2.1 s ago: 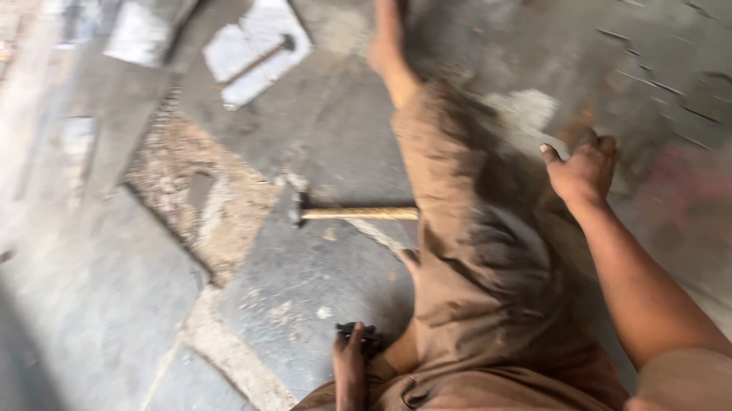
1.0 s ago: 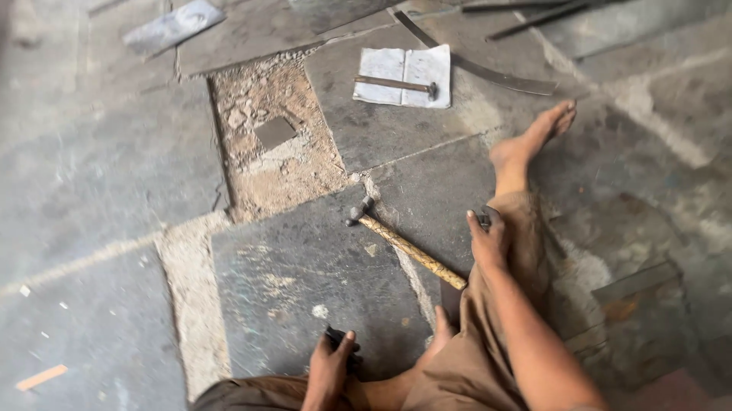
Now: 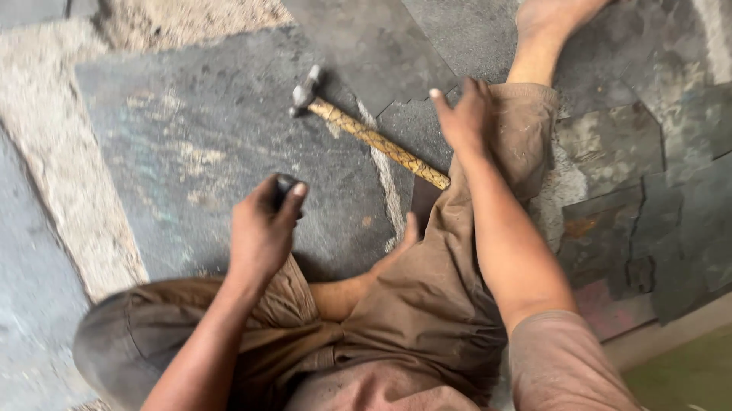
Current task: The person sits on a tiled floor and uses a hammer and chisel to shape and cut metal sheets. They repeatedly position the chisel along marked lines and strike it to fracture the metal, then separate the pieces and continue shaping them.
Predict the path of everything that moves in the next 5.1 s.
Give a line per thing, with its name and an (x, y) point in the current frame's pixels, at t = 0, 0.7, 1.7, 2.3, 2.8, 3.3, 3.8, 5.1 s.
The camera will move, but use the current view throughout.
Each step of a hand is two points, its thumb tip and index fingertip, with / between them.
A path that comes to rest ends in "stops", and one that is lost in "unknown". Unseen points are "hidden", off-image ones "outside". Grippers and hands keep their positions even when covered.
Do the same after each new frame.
hammer with yellow patterned handle: (372, 137) (372, 137) (372, 137) (381, 138) (373, 132) (374, 135) (391, 109) (468, 85)
grey metal sheet with stepped edges: (368, 43) (338, 30) (283, 71) (243, 93) (259, 100) (256, 103) (260, 98) (198, 147)
bunch of small dark metal tools: (286, 190) (364, 133) (261, 174) (159, 177) (184, 174) (174, 171) (172, 163) (58, 204)
left hand: (302, 188)/(296, 199) (376, 136)/(362, 139) (244, 142)/(270, 155) (177, 149)/(176, 170) (195, 157)/(198, 166) (188, 157)/(182, 163) (184, 153)/(174, 141) (96, 200)/(65, 210)
right hand: (432, 87)/(459, 72) (411, 73)/(445, 75) (294, 152)/(290, 146) (387, 168)/(407, 142) (387, 161)/(396, 136) (385, 164)/(396, 141) (408, 118)/(403, 110) (453, 100)/(483, 89)

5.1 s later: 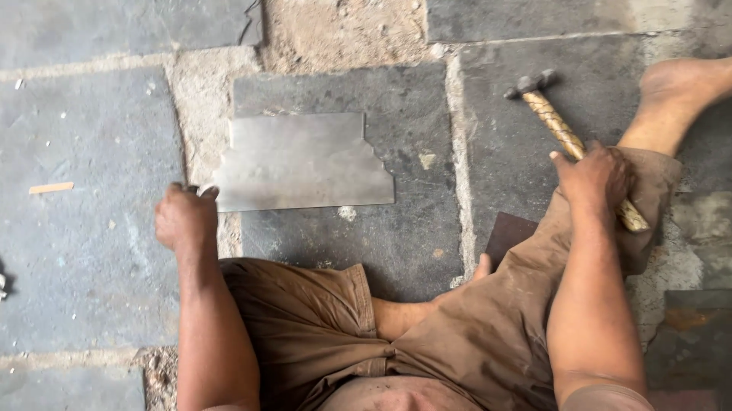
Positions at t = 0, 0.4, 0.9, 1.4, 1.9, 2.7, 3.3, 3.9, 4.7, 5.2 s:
hammer with yellow patterned handle: (573, 145) (551, 122) (510, 162) (447, 148) (435, 162) (426, 140) (435, 162) (441, 165) (465, 168) (464, 178)
grey metal sheet with stepped edges: (302, 162) (293, 166) (307, 167) (308, 167) (308, 167) (308, 167) (307, 158) (305, 156) (303, 155) (310, 150)
left hand: (220, 193)/(197, 196) (340, 212)/(329, 165) (350, 196)/(352, 166) (362, 210)/(351, 157) (363, 207)/(352, 156) (372, 209)/(361, 156) (370, 192)/(350, 144) (367, 185)/(339, 139) (369, 182)/(336, 138) (318, 162)/(264, 149)
right hand: (553, 157)/(589, 151) (545, 135)/(548, 146) (463, 162)/(469, 176) (445, 169)/(467, 177) (430, 175)/(461, 181) (430, 154)/(452, 170) (434, 174)/(459, 184) (438, 174)/(465, 188) (465, 186)/(493, 197) (458, 191)/(486, 187)

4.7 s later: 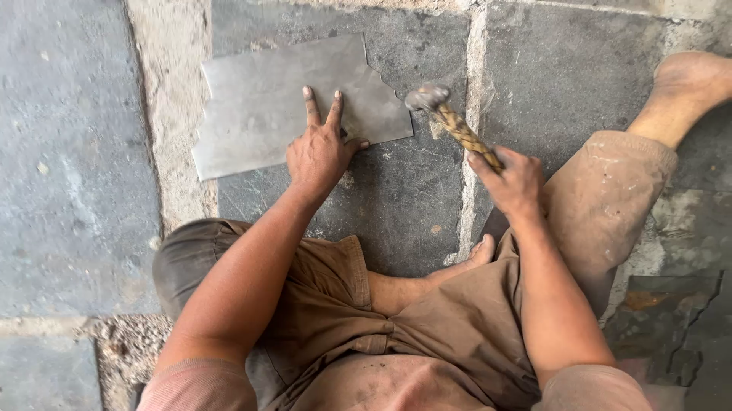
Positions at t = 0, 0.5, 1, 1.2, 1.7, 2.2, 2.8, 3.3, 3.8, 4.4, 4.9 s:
hammer with yellow patterned handle: (472, 143) (464, 153) (434, 120) (408, 133) (351, 87) (333, 74) (339, 98) (340, 103) (326, 114) (323, 121) (319, 129)
grey metal sheet with stepped edges: (297, 106) (304, 100) (368, 87) (380, 94) stops
left hand: (370, 146)/(338, 90) (314, 116)/(250, 93) (374, 151)/(340, 101) (362, 178)/(336, 134) (354, 180)/(351, 144) (344, 178)/(353, 146) (355, 172)/(356, 138) (359, 172)/(353, 134) (358, 176)/(357, 138) (358, 173)/(360, 132) (359, 180)/(363, 139)
right hand: (471, 162)/(494, 176) (459, 165)/(484, 163) (430, 155)/(450, 150) (417, 153)/(435, 139) (371, 116)/(382, 85) (360, 97)/(376, 64) (367, 119)/(383, 89) (372, 128)/(386, 97) (359, 135)/(371, 107) (354, 140)/(363, 111) (355, 144)/(357, 115)

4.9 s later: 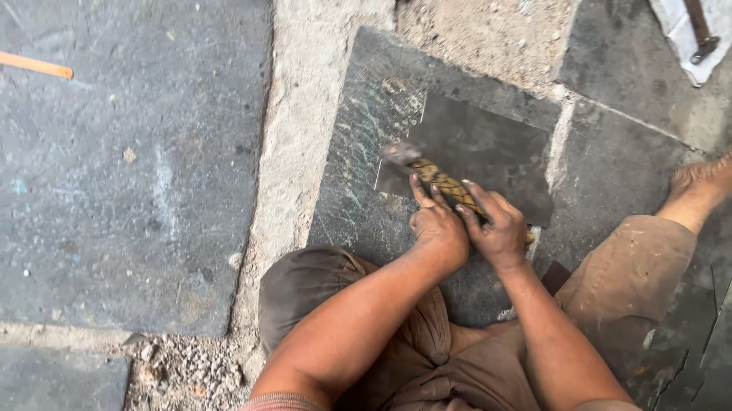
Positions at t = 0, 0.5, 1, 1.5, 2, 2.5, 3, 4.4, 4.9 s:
hammer with yellow patterned handle: (454, 191) (461, 199) (465, 196) (466, 177) (526, 227) (494, 386) stops
grey metal sheet with stepped edges: (470, 162) (470, 162) (470, 162) (470, 162) (470, 162) (476, 158) (430, 160) (448, 174) (437, 169)
brown metal template with punched holes: (556, 276) (556, 276) (556, 276) (556, 276) (556, 276) (556, 276) hidden (549, 243) (532, 232)
left hand: (447, 235)/(452, 196) (441, 245)/(444, 205) (442, 251)/(437, 214) (434, 243)/(440, 205) (429, 220)/(425, 185) (439, 230)/(411, 173) (399, 209)/(367, 194) (458, 219)/(428, 217) (455, 218)/(431, 217)
right hand: (461, 204)/(471, 179) (460, 208)/(471, 187) (460, 208)/(476, 190) (457, 190)/(476, 178) (504, 245)/(511, 233) (518, 299)/(534, 279) (536, 280)/(556, 258) (630, 244)/(606, 242) (578, 250)/(573, 236)

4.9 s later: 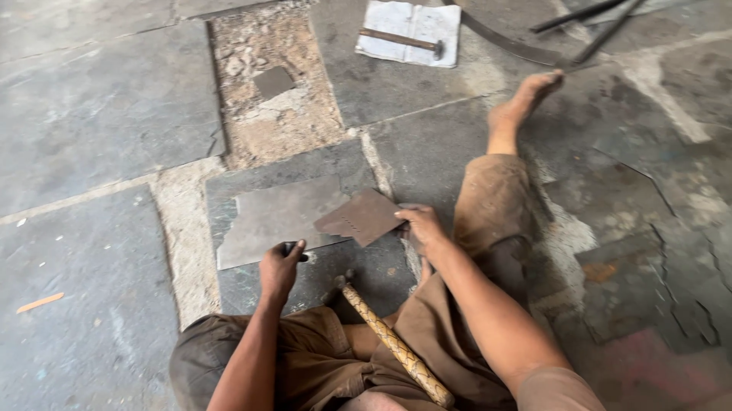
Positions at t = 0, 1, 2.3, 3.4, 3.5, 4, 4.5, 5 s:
hammer with yellow patterned handle: (391, 340) (394, 352) (407, 359) stops
brown metal template with punched holes: (363, 217) (360, 203) (350, 204) (376, 235) (396, 217) (363, 168) (318, 220) (308, 210)
bunch of small dark metal tools: (294, 251) (268, 260) (315, 245) (330, 256) (304, 248) (241, 244) (289, 243) (288, 244)
left hand: (303, 242)/(300, 253) (276, 240)/(285, 254) (330, 242)/(325, 241) (342, 269)/(333, 246) (317, 250)/(309, 239) (251, 232)/(252, 234) (293, 250)/(290, 233) (287, 262)/(294, 239)
right hand: (391, 207)/(389, 201) (352, 332)/(355, 295) (367, 232)/(365, 233) (413, 203)/(411, 202) (438, 196)/(437, 195) (409, 219)/(403, 195) (358, 267)/(374, 224) (358, 231)/(367, 214)

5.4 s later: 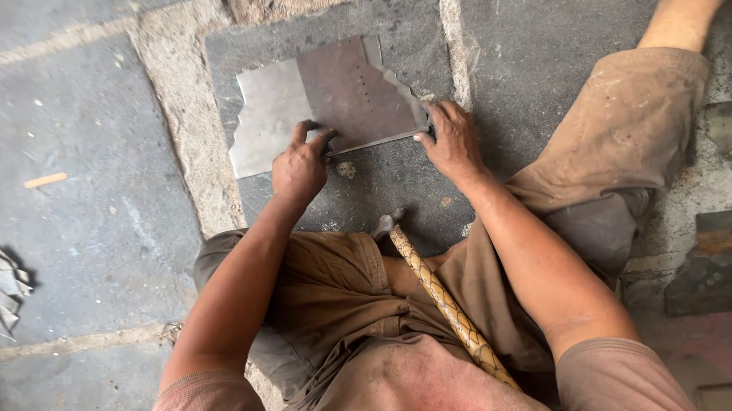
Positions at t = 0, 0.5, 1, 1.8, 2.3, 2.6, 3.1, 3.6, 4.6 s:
bunch of small dark metal tools: (321, 146) (327, 141) hidden hidden (313, 132) stops
left hand: (325, 151)/(336, 133) (314, 152)/(326, 122) (304, 147)/(315, 110) (317, 154)/(319, 116) (319, 146)/(317, 114) (319, 142)/(320, 113) (324, 149)/(320, 115) stops
right hand: (412, 134)/(421, 97) (418, 143)/(424, 124) (422, 144)/(423, 121) (423, 146)/(427, 125) (422, 145)/(425, 123) (429, 142)/(430, 122) (430, 141)/(431, 126) (430, 142)/(434, 128) (429, 142)/(427, 125)

